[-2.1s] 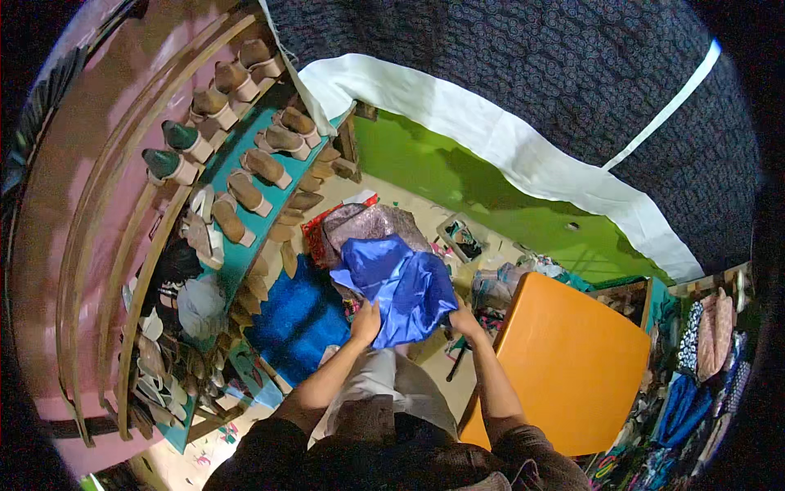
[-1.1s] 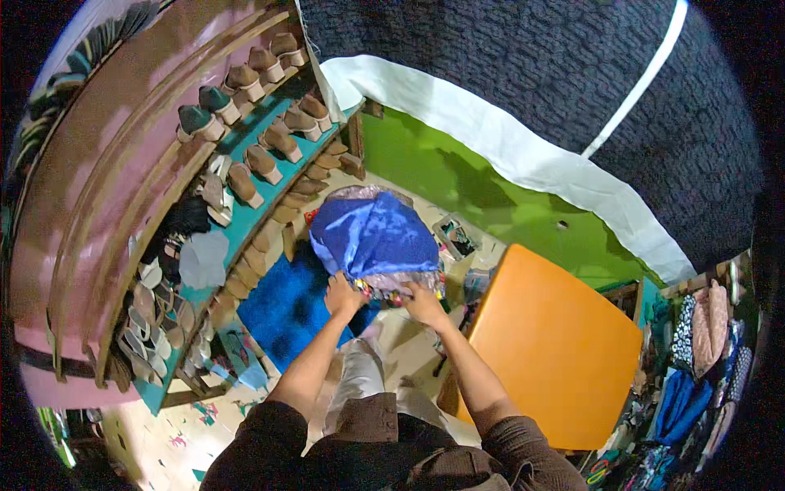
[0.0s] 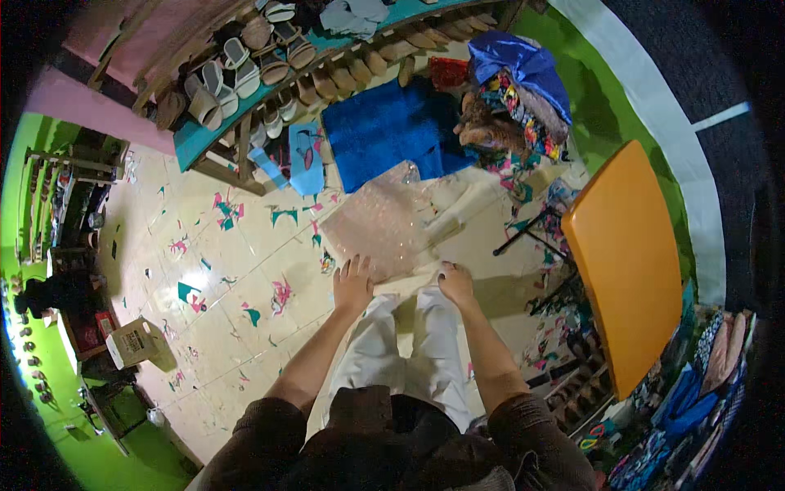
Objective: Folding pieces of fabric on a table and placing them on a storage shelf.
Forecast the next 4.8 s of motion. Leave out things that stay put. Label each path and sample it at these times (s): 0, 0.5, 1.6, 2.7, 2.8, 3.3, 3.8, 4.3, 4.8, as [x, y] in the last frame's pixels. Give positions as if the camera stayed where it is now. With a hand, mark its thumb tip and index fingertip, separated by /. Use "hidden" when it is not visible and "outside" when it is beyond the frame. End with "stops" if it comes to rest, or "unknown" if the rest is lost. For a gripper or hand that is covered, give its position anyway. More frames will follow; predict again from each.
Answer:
beige shiny floral fabric: [380, 223] [380, 223] [363, 248] [499, 271] [529, 270] [584, 258] [554, 252] [553, 257] [548, 264]
left hand: [369, 281]/[366, 257] [364, 318]/[363, 301] [356, 294]/[322, 270] [558, 326]/[570, 315] [593, 310]/[597, 305] [668, 258]/[675, 260] [654, 200]/[660, 194] [657, 224]/[656, 213] [624, 254]/[633, 236]
right hand: [440, 277]/[444, 262] [404, 309]/[403, 305] [356, 296]/[351, 281] [592, 368]/[596, 362] [619, 379]/[626, 370] [672, 361]/[682, 353] [672, 300]/[674, 290] [674, 264]/[674, 261] [627, 294]/[637, 271]

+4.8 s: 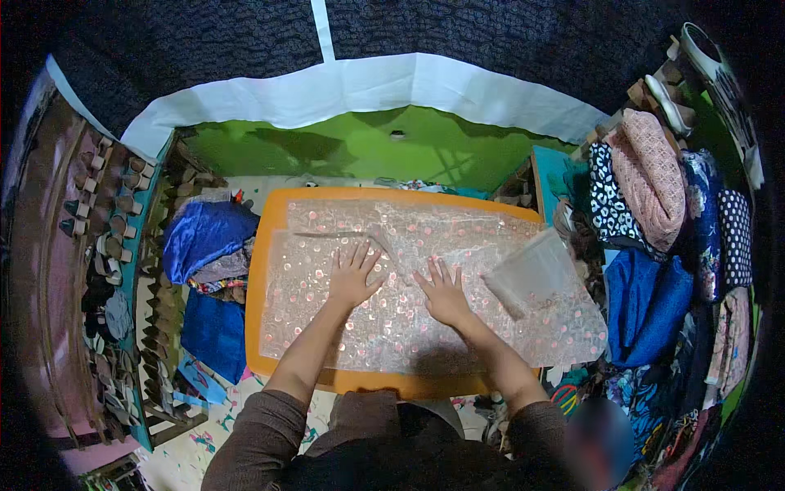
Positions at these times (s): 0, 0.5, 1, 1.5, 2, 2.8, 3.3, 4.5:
beige shiny floral fabric: [402, 288] [406, 302] [407, 305] [414, 307] [404, 300] [399, 305] [387, 298] [395, 295]
left hand: [383, 280]/[378, 251] [390, 325]/[399, 306] [454, 305]/[460, 276] [469, 335]/[466, 300] [442, 344]/[444, 319] [383, 252]/[364, 227] [372, 269]/[368, 241] [399, 373]/[413, 343]
right hand: [428, 304]/[417, 273] [438, 327]/[420, 307] [550, 322]/[560, 295] [457, 339]/[467, 310] [462, 334]/[474, 309] [466, 316]/[481, 293] [397, 270]/[405, 244] [499, 349]/[500, 325]

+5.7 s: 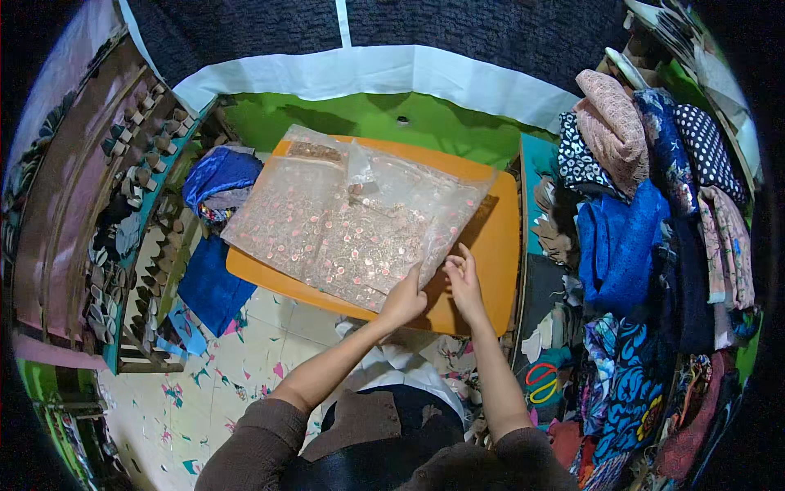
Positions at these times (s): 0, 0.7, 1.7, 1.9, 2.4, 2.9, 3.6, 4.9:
beige shiny floral fabric: [350, 221] [394, 218] [335, 213] [343, 204] [341, 207] [342, 222] [341, 220] [350, 226]
left hand: [421, 295]/[417, 260] [387, 260]/[402, 226] [287, 250]/[291, 250] [294, 235]/[301, 233] [289, 251]/[290, 240] [296, 269]/[288, 240] [348, 190]/[349, 166] [305, 229]/[290, 221]
right hand: [449, 262]/[462, 244] [469, 225]/[479, 202] [332, 225]/[337, 204] [343, 213]/[352, 194] [365, 209]/[371, 187] [368, 223]/[372, 203] [363, 191]/[369, 169] [407, 229]/[426, 224]

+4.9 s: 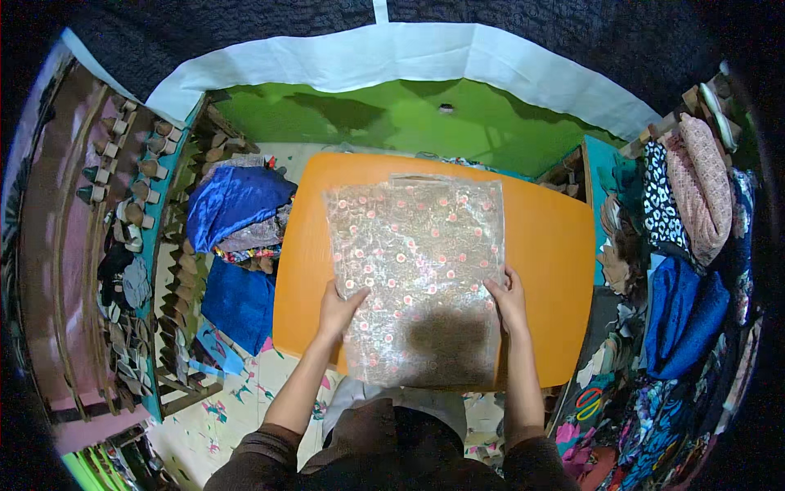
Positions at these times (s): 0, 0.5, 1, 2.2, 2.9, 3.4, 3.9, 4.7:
beige shiny floral fabric: [420, 280] [440, 305] [452, 279] [473, 279] [465, 315] [465, 325] [443, 329] [458, 315]
left hand: [365, 290]/[341, 275] [389, 301]/[382, 283] [385, 276]/[361, 248] [414, 326]/[419, 315] [395, 356]/[410, 344] [402, 372]/[407, 363] [399, 364]/[391, 354] [360, 305]/[371, 302]
right hand: [486, 282]/[502, 266] [498, 302]/[493, 291] [522, 280]/[514, 269] [502, 328]/[494, 317] [482, 333]/[469, 310] [409, 340]/[388, 324] [536, 376]/[517, 343] [548, 337]/[544, 330]

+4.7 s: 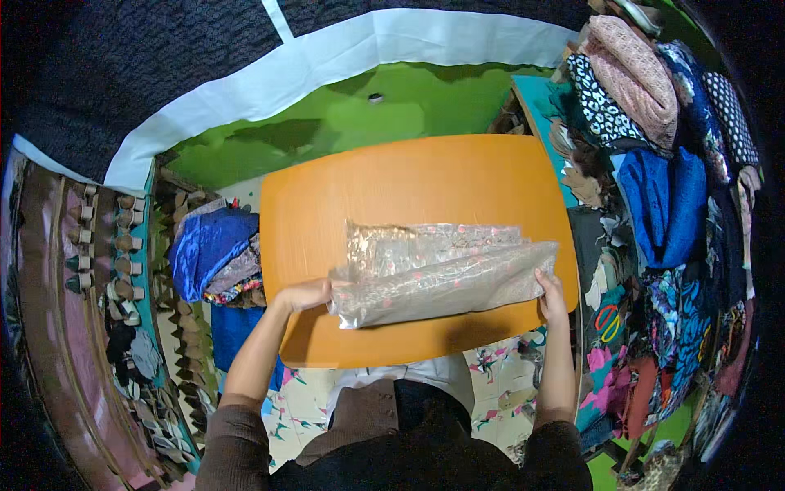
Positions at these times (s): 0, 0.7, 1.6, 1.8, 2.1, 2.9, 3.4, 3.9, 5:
beige shiny floral fabric: [442, 276] [445, 260] [435, 264] [432, 265] [438, 267] [437, 264] [437, 242] [440, 246] [442, 247]
left hand: [344, 294]/[356, 290] [364, 284]/[357, 277] [412, 265]/[387, 240] [413, 266]/[393, 239] [412, 267]/[393, 240] [412, 263]/[392, 239] [442, 262]/[431, 237] [427, 230]/[403, 203] [419, 236]/[409, 208]
right hand: [539, 270]/[534, 266] [537, 247]/[538, 244] [519, 239]/[526, 244] [520, 239]/[531, 230] [507, 242]/[516, 218] [480, 233]/[487, 207] [484, 230]/[512, 217] [462, 249]/[467, 248] [474, 216]/[469, 206]

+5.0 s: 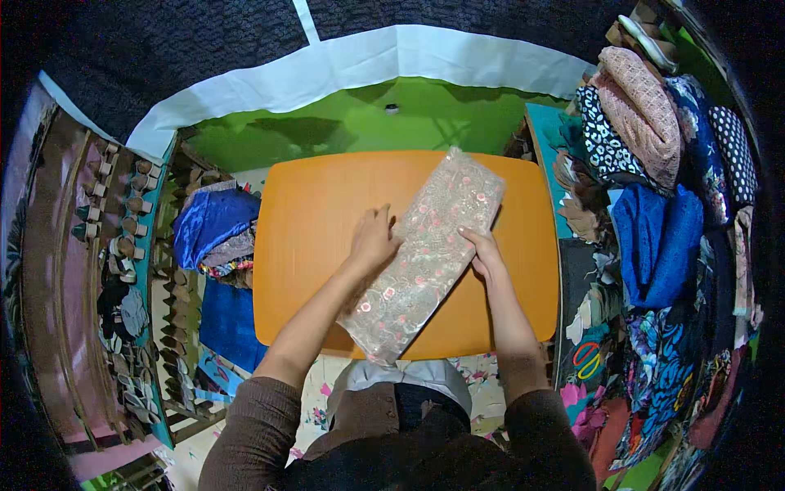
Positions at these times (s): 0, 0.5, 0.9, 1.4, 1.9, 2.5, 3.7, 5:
beige shiny floral fabric: [426, 254] [437, 242] [441, 250] [395, 266] [385, 263] [394, 262] [388, 273] [398, 268]
left hand: [403, 239]/[399, 212] [424, 284]/[420, 247] [407, 277]/[405, 248] [360, 241]/[373, 240] [339, 217]/[356, 225] [381, 257]/[372, 220] [404, 297]/[385, 255] [396, 271]/[383, 244]
right hand: [462, 230]/[460, 220] [473, 241]/[477, 233] [486, 262]/[489, 239] [442, 276]/[422, 258] [414, 287]/[401, 268] [410, 306]/[391, 279] [401, 266]/[402, 240] [408, 273]/[445, 272]

